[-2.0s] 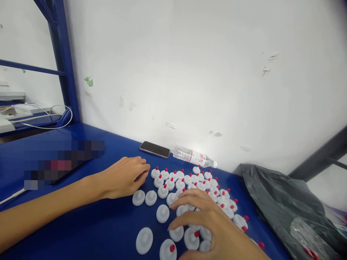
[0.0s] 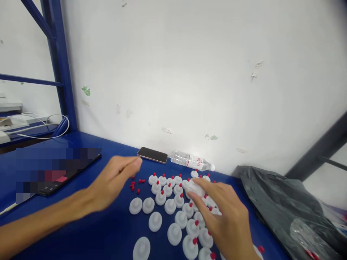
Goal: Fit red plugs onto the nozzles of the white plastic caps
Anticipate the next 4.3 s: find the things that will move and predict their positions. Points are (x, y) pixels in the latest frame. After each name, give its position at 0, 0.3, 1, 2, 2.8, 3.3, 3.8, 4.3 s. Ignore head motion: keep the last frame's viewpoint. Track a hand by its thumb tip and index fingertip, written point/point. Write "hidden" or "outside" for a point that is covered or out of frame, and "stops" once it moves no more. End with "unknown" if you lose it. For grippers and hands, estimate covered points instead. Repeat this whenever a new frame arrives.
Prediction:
white plastic cap: (194, 188) (173, 233) (167, 256) stops
white plastic cap: (153, 180) (153, 180) (153, 180) (158, 179) (184, 196) (179, 203) (157, 188) hidden
left hand: (141, 162)/(126, 178) (141, 171)/(137, 177) (146, 178)/(159, 165) (153, 179)/(155, 178) (148, 180)/(138, 198) (148, 181)/(148, 184) (149, 180)/(155, 184) (133, 171)/(127, 176)
right hand: (192, 191)/(190, 183) (165, 229)/(165, 229) (166, 229)/(169, 238) (171, 209)/(174, 183) (189, 197)/(183, 186) (177, 205)/(173, 194) (167, 216)/(170, 194) (182, 206)/(171, 206)

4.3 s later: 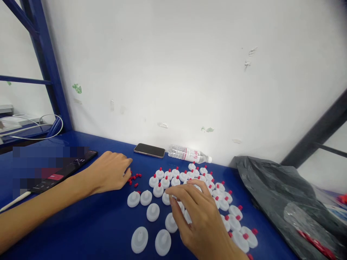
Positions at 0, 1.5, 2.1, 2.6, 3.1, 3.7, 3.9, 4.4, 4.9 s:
white plastic cap: (153, 181) (158, 215) (169, 196) (144, 182) hidden hidden hidden (121, 197) hidden
white plastic cap: (158, 191) (158, 191) (158, 191) (158, 191) (158, 191) (154, 184) (153, 182) (153, 172) (147, 178)
small red plug: (159, 184) (159, 184) (159, 184) (159, 184) (159, 184) hidden hidden hidden (152, 180)
left hand: (129, 166)/(123, 172) (148, 206)/(142, 217) (148, 181)/(155, 174) (142, 174)/(147, 179) (135, 179)/(126, 187) (144, 177)/(134, 187) (147, 182)/(145, 186) (145, 175)/(154, 171) (147, 179)/(153, 175)
right hand: (176, 196)/(164, 196) (155, 219)/(156, 205) (168, 199)/(163, 181) (164, 204)/(158, 183) (157, 213)/(153, 192) (158, 214)/(154, 192) (157, 215)/(154, 192) (158, 213)/(154, 196) (159, 213)/(154, 197)

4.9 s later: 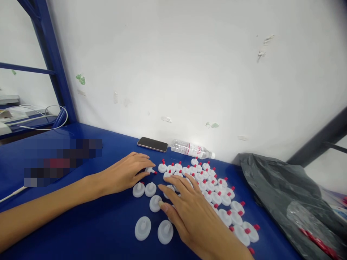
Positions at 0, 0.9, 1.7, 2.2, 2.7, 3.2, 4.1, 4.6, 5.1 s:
white plastic cap: (150, 170) (156, 177) (161, 202) (161, 196) (160, 193) (165, 191) (185, 177) (177, 180) (147, 149)
small red plug: (155, 173) (157, 175) (149, 194) hidden hidden hidden hidden hidden hidden
left hand: (150, 171)/(155, 168) (158, 178)/(159, 177) (159, 192)/(148, 202) (160, 178)/(147, 202) (162, 171)/(139, 195) (166, 172)/(136, 194) (154, 167)/(147, 170) (158, 168)/(158, 168) (137, 148)/(144, 149)
right hand: (162, 204)/(157, 189) (160, 199)/(161, 182) (154, 214)/(159, 193) (161, 199)/(161, 189) (167, 196)/(161, 183) (172, 200)/(163, 186) (183, 182)/(184, 173) (176, 186)/(174, 172) (184, 179)/(177, 173)

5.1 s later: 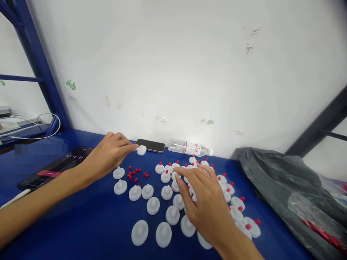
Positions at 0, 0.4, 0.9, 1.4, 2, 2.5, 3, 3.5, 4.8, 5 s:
white plastic cap: (142, 150) (125, 159) stops
white plastic cap: (159, 168) (159, 168) (159, 168) (155, 167) (148, 161) (170, 144) (155, 162) hidden hidden hidden
white plastic cap: (165, 177) (165, 177) (165, 177) (165, 177) (165, 177) (165, 177) (165, 177) hidden (142, 155) (145, 158)
small red plug: (160, 163) (160, 163) (160, 163) (149, 161) hidden hidden hidden hidden hidden hidden
small red plug: hidden hidden hidden hidden hidden (154, 163) hidden hidden (142, 147) (141, 150)
left hand: (131, 150)/(139, 151) (112, 153)/(124, 159) (117, 153)/(126, 159) (142, 165)/(143, 164) (140, 155)/(130, 174) (138, 160)/(133, 168) (145, 170)/(149, 164) (145, 159)/(146, 156) stops
right hand: (179, 179)/(171, 173) (173, 185)/(165, 177) (166, 182)/(159, 176) (153, 167)/(147, 167) (142, 168)/(135, 154) (164, 143)/(165, 145) (149, 162)/(148, 165) (139, 156)/(132, 163) (142, 164)/(146, 146) (140, 168)/(145, 152)

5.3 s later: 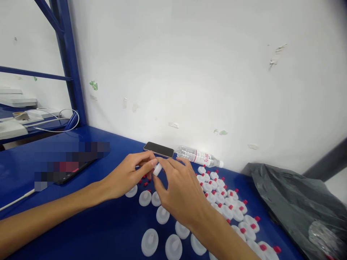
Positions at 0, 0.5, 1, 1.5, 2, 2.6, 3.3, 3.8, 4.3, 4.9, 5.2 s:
white plastic cap: (157, 169) (176, 160) (172, 176) (160, 187) stops
white plastic cap: hidden (176, 176) (175, 175) (174, 174) (173, 174) (164, 170) (158, 163) (176, 163) (168, 177) stops
white plastic cap: hidden hidden hidden hidden hidden hidden hidden hidden (184, 174) (177, 167) (168, 171)
small red plug: (154, 157) (151, 159) (149, 162) hidden hidden hidden hidden hidden hidden hidden hidden
small red plug: hidden hidden hidden hidden (176, 168) (157, 171) (150, 169) (146, 168) hidden hidden hidden
small red plug: hidden hidden hidden hidden hidden hidden hidden hidden hidden (180, 163) (160, 172)
left hand: (159, 161)/(151, 172) (143, 137)/(128, 150) (153, 165)/(156, 163) (155, 168)/(154, 173) (156, 168)/(157, 171) (160, 166)/(160, 169) (158, 158)/(145, 173) (154, 171)/(151, 175) (153, 165)/(151, 171) (157, 169)/(159, 172) (162, 176)/(157, 179)
right hand: (156, 174)/(152, 169) (178, 164)/(171, 157) (166, 178)/(165, 179) (164, 175)/(162, 172) (174, 171)/(174, 172) (159, 175)/(160, 169) (163, 164)/(155, 160) (177, 165)/(173, 161) (178, 165)/(177, 168) (180, 164)/(179, 167) (164, 175)/(162, 166)

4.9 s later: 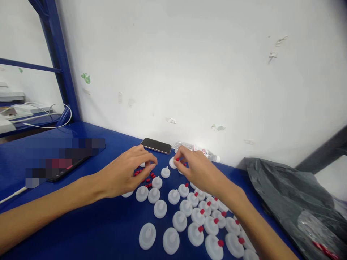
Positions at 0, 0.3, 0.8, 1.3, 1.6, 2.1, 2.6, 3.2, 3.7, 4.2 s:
white plastic cap: (174, 162) (166, 167) (161, 169) (184, 150) (176, 177) (169, 184) stops
white plastic cap: hidden hidden hidden (183, 170) (182, 170) (182, 170) (164, 169) (171, 159) (172, 173) (172, 173)
white plastic cap: (183, 190) (183, 190) (183, 190) (183, 190) (183, 190) (183, 190) (183, 190) (183, 190) (183, 190) (183, 179)
small red plug: (177, 159) (158, 168) (153, 167) (148, 166) (146, 166) hidden hidden hidden hidden hidden
small red plug: hidden hidden hidden (186, 164) (185, 165) (184, 165) (157, 168) hidden hidden hidden
left hand: (154, 165)/(157, 168) (160, 172)/(154, 175) (156, 166)/(146, 179) (151, 159)/(141, 169) (148, 168)/(151, 172) (152, 165)/(150, 171) (160, 171)/(151, 176) (151, 157)/(135, 176) (150, 171)/(145, 177) (152, 164)/(150, 172)
right hand: (178, 160)/(176, 163) (161, 170)/(159, 162) (151, 174)/(156, 167) (182, 150)/(182, 148) (171, 173)/(174, 174) (184, 167)/(185, 169) (158, 173)/(158, 166) (171, 158)/(167, 156) (177, 167)/(177, 167) (185, 175)/(187, 177)

